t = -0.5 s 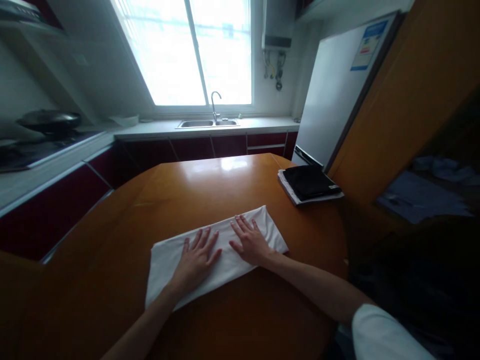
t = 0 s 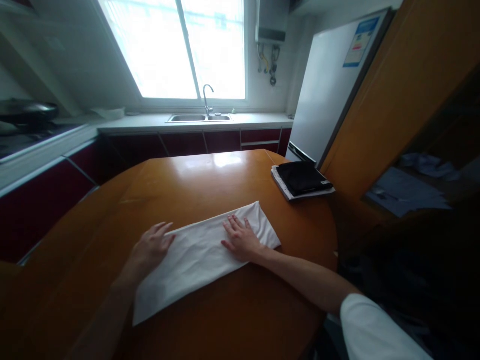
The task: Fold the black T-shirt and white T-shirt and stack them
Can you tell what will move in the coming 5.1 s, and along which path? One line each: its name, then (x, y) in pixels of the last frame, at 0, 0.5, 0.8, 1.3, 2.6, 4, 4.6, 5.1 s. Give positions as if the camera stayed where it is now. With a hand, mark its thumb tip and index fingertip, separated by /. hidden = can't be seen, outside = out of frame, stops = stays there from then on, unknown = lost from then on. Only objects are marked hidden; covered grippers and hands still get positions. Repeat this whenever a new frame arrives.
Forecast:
white T-shirt: (206, 255) (211, 253) (209, 254) (230, 247) (248, 235) (248, 235) (248, 236) (249, 232)
left hand: (173, 235)/(172, 226) (154, 247)/(145, 249) (155, 243)/(146, 244) (201, 240)/(209, 233) (231, 248)/(238, 235) (227, 273)/(238, 251) (233, 242)/(237, 230) (249, 246)/(248, 228)
right hand: (221, 242)/(223, 223) (221, 241)/(216, 230) (211, 252)/(204, 249) (202, 252)/(203, 244) (262, 213)/(261, 206) (246, 215)/(248, 204) (246, 215)/(247, 204) (263, 205)/(264, 201)

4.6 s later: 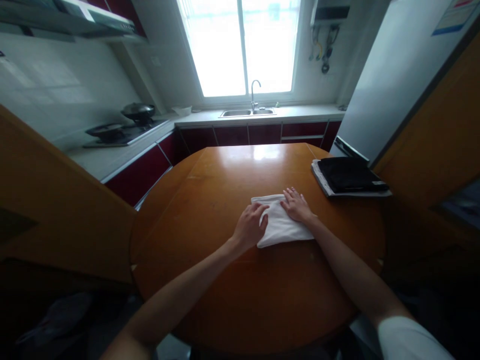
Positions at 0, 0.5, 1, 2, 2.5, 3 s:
white T-shirt: (281, 220) (282, 217) (280, 219) (331, 183) (350, 151) (347, 161)
left hand: (269, 219)/(272, 211) (281, 227)/(282, 212) (272, 216)/(276, 210) (265, 208)/(268, 211) stops
right hand: (281, 202)/(283, 192) (299, 195)/(300, 191) (293, 210)/(298, 212) (333, 162)/(330, 159) (355, 131)/(350, 136) (362, 144)/(357, 146)

